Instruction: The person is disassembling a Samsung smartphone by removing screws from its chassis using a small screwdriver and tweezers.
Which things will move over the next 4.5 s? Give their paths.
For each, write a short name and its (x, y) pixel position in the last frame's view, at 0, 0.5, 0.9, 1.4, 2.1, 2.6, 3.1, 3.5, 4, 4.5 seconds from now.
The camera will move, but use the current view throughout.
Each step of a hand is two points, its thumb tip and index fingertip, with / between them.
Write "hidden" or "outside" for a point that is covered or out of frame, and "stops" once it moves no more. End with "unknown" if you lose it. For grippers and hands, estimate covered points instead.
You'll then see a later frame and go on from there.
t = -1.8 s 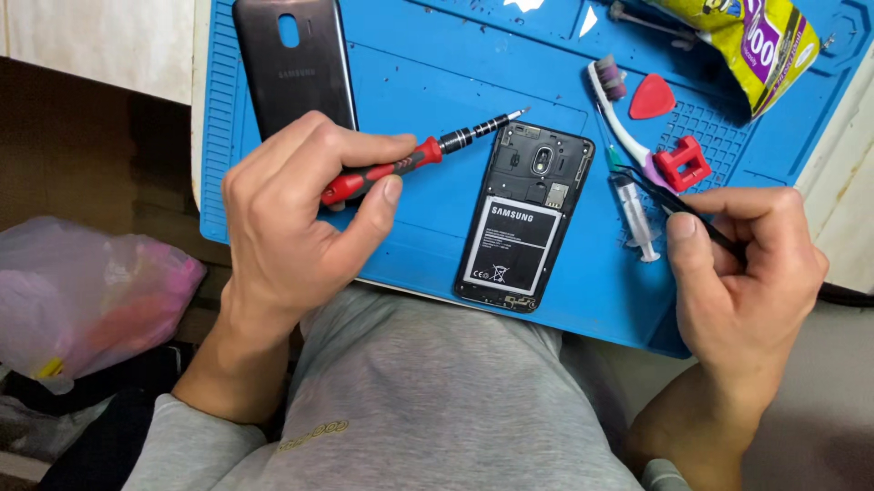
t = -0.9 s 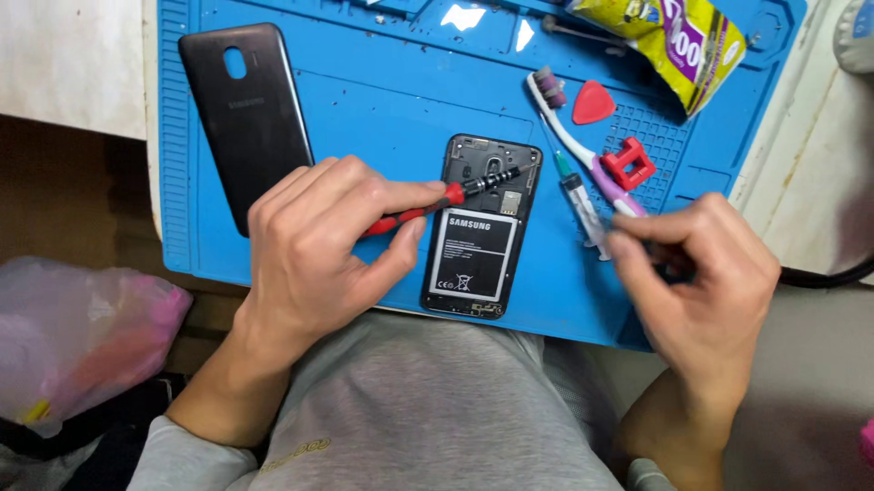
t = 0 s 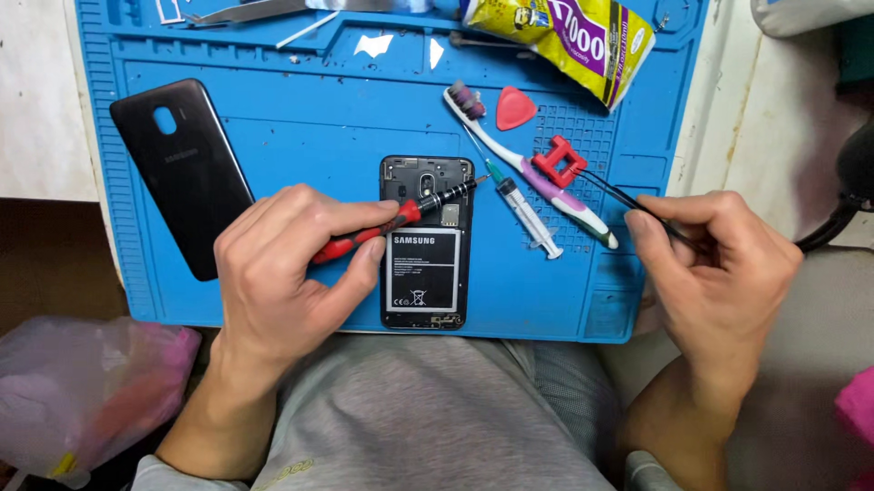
red and black screwdriver: (385, 224) (385, 221) (386, 221) (389, 219) (407, 202) (409, 200) (356, 215) stops
black curved tweezers: (642, 210) (635, 205) (646, 205) (652, 204) (736, 112) (733, 103) (561, 184) (538, 179) stops
left hand: (380, 229)/(387, 211) (384, 228)/(387, 210) (383, 225)/(388, 209) (386, 226)/(392, 210) (401, 210)/(403, 196) (402, 205)/(406, 194) (338, 215)/(355, 210) (337, 216)/(358, 213) (339, 216)/(362, 212) (339, 211)/(365, 208)
right hand: (636, 207)/(649, 204) (632, 207)/(643, 207) (644, 207)/(658, 206) (649, 203)/(663, 204) (737, 108)/(741, 118) (730, 95)/(741, 101) (559, 183)/(567, 175) (542, 185)/(547, 174) stops

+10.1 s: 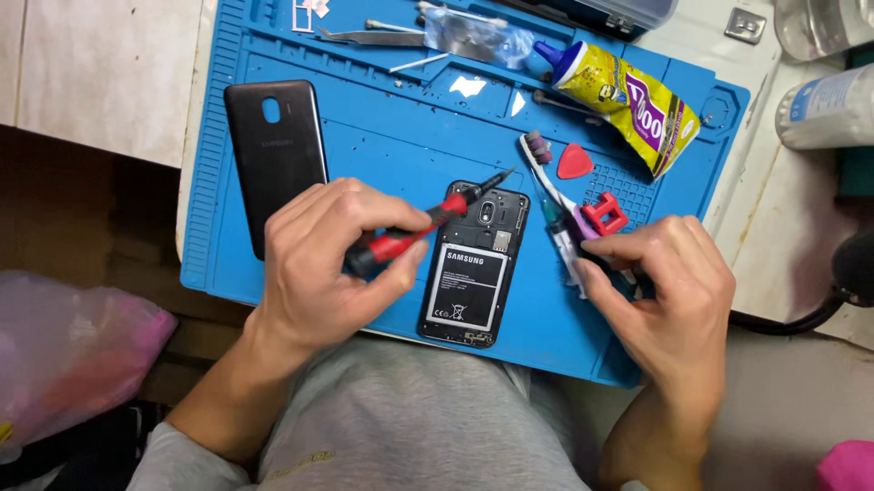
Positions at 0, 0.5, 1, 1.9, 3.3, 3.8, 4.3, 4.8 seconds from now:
red and black screwdriver: (426, 224) (518, 320) (736, 189) (662, 175) (661, 182) (638, 201) (621, 211) (629, 214)
left hand: (420, 231)/(418, 221) (533, 322)/(544, 309) (484, 253)/(492, 223) (479, 243)/(490, 236) (481, 246)/(485, 241) stops
right hand: (575, 253)/(594, 252) (535, 284)/(551, 243) (660, 195)/(830, 179) (614, 180)/(771, 158) (612, 182)/(770, 171) (611, 201)/(755, 209) (571, 212)/(721, 221) (578, 211)/(720, 230)

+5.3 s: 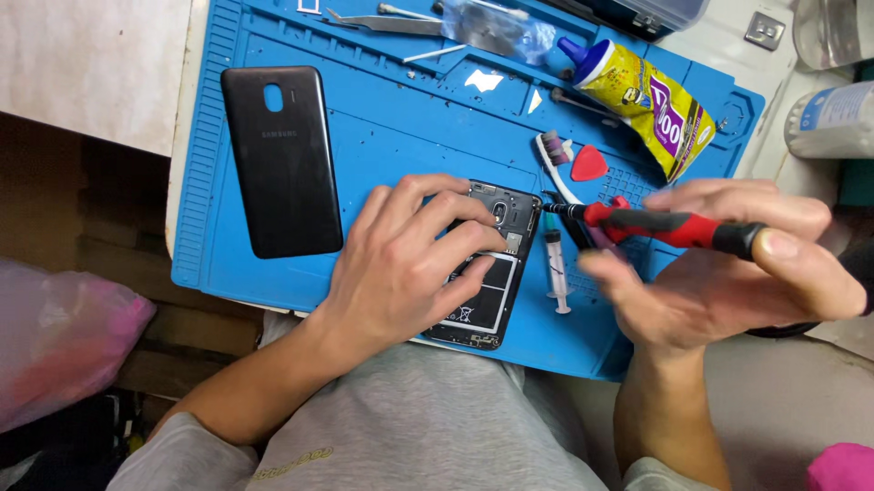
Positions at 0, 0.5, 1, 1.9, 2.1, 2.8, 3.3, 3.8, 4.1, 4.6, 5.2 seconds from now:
red and black screwdriver: (649, 224) (656, 213) (654, 219) (673, 198) (675, 199) (677, 199) (717, 217) (542, 285) (525, 260) (485, 241) (457, 230)
black curved tweezers: (578, 233) (578, 233) (578, 233) (578, 233) (578, 233) (578, 233) (578, 233) (578, 233) (578, 233) (594, 241) (586, 238)
left hand: (489, 248)/(492, 243) (490, 248)/(493, 243) (490, 248)/(493, 243) (488, 249)/(491, 245) (489, 249)/(492, 244) (489, 248)/(492, 244) (491, 253)/(492, 246) (514, 318)/(529, 291) (515, 283)/(514, 265) (482, 266)/(480, 241) (448, 229)/(456, 225)
right hand: (609, 237)/(766, 249) (636, 219)/(768, 236) (598, 222)/(762, 241) (632, 200)/(802, 184) (634, 202)/(810, 178) (637, 202)/(810, 181) (689, 222)/(852, 223) (526, 321)/(526, 317) (525, 292)/(535, 304) (591, 239)/(609, 245) (575, 250)/(593, 235)

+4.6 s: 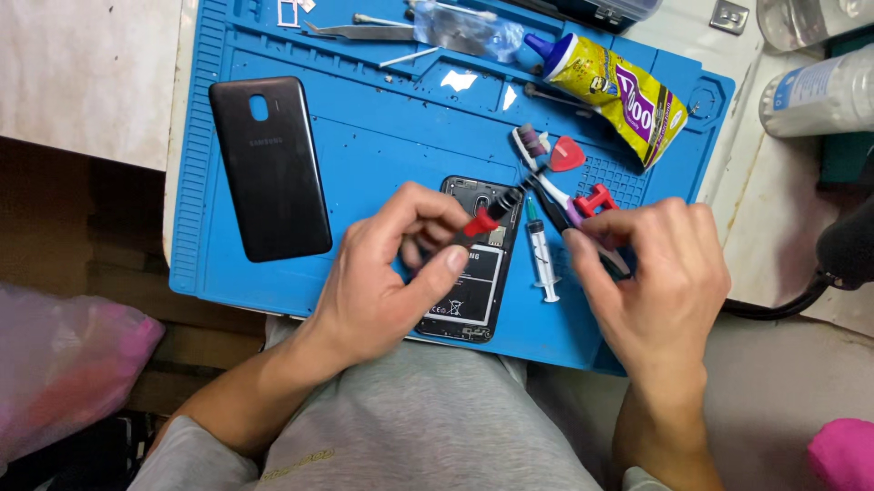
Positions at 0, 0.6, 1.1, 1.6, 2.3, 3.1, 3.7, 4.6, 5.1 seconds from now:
red and black screwdriver: (467, 232) (440, 222) (435, 228) (427, 231) stops
black curved tweezers: (574, 226) (568, 225) (564, 227) (564, 228) (601, 204) (656, 179) (589, 223) stops
small syringe with green needle hub: (542, 259) (542, 259) (542, 259) (542, 259) (562, 260) (570, 255) stops
left hand: (465, 255)/(463, 232) (431, 222)/(438, 217) (429, 221)/(437, 224) (420, 223)/(429, 228) (412, 222)/(425, 231) (412, 221)/(430, 227) (416, 218)/(431, 225) (411, 220)/(427, 227) (404, 217)/(421, 227)
right hand: (574, 226)/(592, 232) (561, 239)/(577, 223) (571, 245)/(589, 242) (571, 238)/(587, 235) (612, 218)/(629, 215) (647, 208)/(648, 192) (626, 230)/(598, 208) (574, 212)/(585, 207) (566, 211)/(579, 216)

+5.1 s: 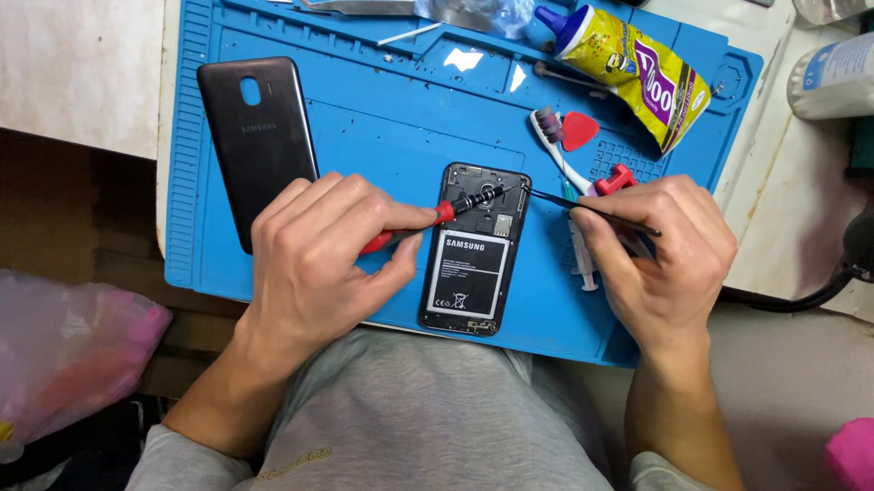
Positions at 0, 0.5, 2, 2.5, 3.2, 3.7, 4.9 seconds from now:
black curved tweezers: (597, 213) (598, 213) (600, 214) (600, 215) (600, 213) (600, 211) (689, 180)
right hand: (577, 202)/(591, 207) (581, 203)/(597, 209) (588, 200)/(597, 210) (578, 200)/(594, 206) (589, 199)/(601, 208) (580, 201)/(597, 201) (686, 173)/(709, 185)

